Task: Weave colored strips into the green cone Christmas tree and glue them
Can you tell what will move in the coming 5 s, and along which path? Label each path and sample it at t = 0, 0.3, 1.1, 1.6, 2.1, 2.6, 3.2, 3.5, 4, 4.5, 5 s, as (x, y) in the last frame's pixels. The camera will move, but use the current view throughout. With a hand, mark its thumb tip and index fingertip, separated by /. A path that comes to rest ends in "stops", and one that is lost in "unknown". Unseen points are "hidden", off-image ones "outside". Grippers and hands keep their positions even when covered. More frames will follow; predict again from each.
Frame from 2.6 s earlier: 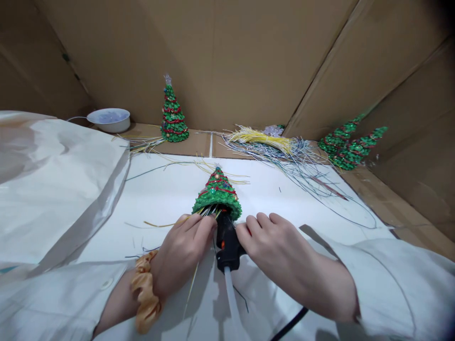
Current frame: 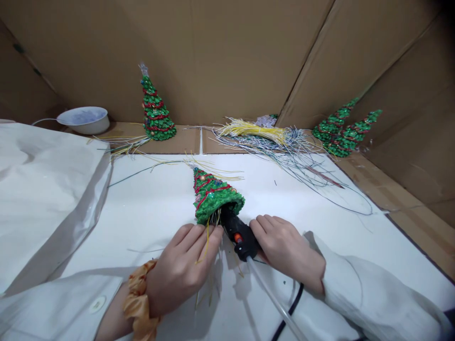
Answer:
black and orange hot glue gun: (241, 237) (242, 237) (242, 238) (242, 239) (242, 236) (252, 227) (307, 223) (299, 194) (284, 181) (277, 183) (273, 183)
left hand: (214, 243)/(223, 229) (213, 244)/(222, 230) (213, 246)/(222, 232) (215, 245)/(223, 232) (215, 246)/(222, 234) (218, 246)/(223, 237) (224, 249)/(227, 240) (227, 253)/(232, 244) (236, 245)/(238, 226) (234, 238)/(233, 216) (232, 235)/(231, 216)
right hand: (253, 238)/(255, 237) (254, 238)/(256, 237) (258, 240)/(256, 238) (258, 240)/(256, 239) (257, 242)/(256, 240) (253, 240)/(261, 239) (290, 231)/(288, 230) (298, 199)/(289, 208) (280, 206)/(273, 195) (279, 206)/(269, 195) (276, 206)/(269, 196)

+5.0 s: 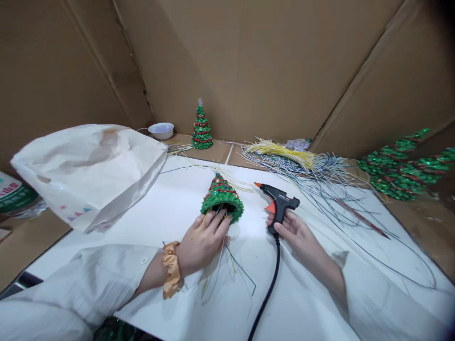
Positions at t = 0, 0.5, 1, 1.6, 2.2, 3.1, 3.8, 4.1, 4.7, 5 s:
left hand: (226, 233)/(231, 218) (226, 230)/(229, 218) (226, 227)/(229, 218) (226, 226)/(224, 223) (209, 225)/(216, 226) (217, 226)/(220, 225) (219, 232)/(221, 230) (223, 229)/(223, 226) unknown
right hand: (275, 222)/(274, 213) (277, 221)/(272, 214) (278, 225)/(274, 222) (235, 214)/(239, 201) (227, 215)/(235, 200) (228, 217)/(240, 202) stops

